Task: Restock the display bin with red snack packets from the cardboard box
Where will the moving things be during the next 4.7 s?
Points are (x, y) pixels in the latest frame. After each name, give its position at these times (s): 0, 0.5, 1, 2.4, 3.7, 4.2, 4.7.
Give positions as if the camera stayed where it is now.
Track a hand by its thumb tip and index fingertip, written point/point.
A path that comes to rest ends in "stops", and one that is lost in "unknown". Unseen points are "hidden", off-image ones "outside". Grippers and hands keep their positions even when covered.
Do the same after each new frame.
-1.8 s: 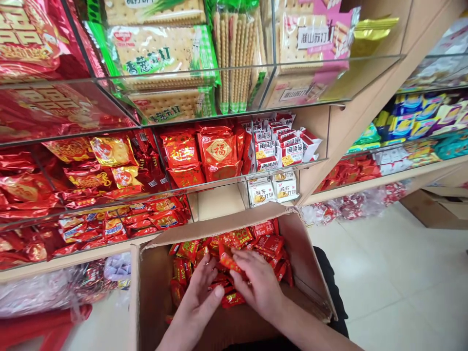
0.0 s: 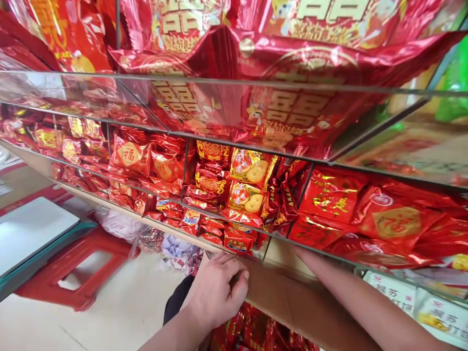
left hand: (244, 272)/(247, 277) (245, 269)/(248, 277) (249, 266)/(243, 271) outside (244, 260)/(244, 265) (247, 260)/(246, 267) (246, 261)/(243, 263)

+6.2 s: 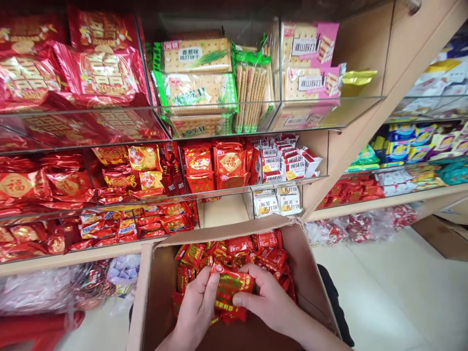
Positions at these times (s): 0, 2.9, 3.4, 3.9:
red and gold snack packets: (231, 287) (211, 201) stops
right hand: (234, 297)/(233, 278) (255, 293)/(250, 293) (203, 251)/(205, 241) (213, 258)/(215, 258)

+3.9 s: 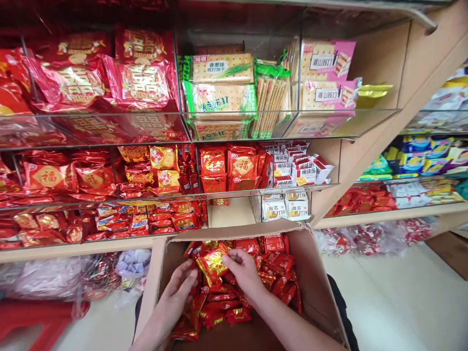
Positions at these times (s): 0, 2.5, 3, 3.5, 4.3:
left hand: (195, 272)/(195, 265) (193, 225)/(189, 234) (198, 278)/(213, 273) (195, 277)/(199, 285) (234, 295)/(235, 294)

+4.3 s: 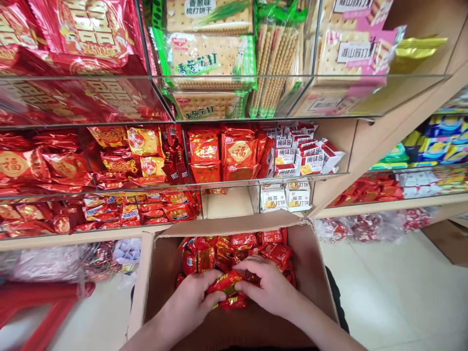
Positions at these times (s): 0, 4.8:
left hand: (225, 294)/(227, 292) (179, 224)/(178, 233)
right hand: (237, 284)/(230, 273) (223, 204)/(224, 201)

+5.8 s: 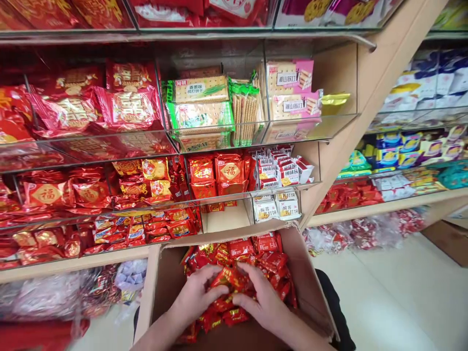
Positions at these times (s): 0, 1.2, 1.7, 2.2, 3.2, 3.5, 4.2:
red and gold snack packets: (230, 279) (221, 217) hidden hidden (216, 210) stops
left hand: (226, 288)/(226, 278) (180, 232)/(179, 243) (179, 236)/(180, 243) (179, 234)/(180, 242) (207, 291)/(221, 280) (222, 299)/(227, 294) (230, 288)/(227, 273)
right hand: (237, 296)/(238, 266) (220, 216)/(222, 214) unknown

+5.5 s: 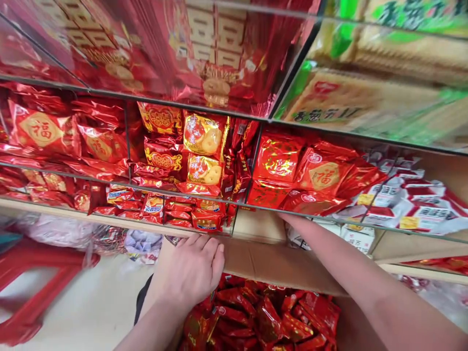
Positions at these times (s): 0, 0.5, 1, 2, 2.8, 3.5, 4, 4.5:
red and gold snack packets: hidden hidden hidden outside hidden hidden hidden (253, 211)
left hand: (220, 247)/(216, 254) (219, 249)/(217, 254) (219, 246)/(214, 251) (298, 311)/(295, 295) (294, 336)/(300, 306) (215, 240)/(215, 244) stops

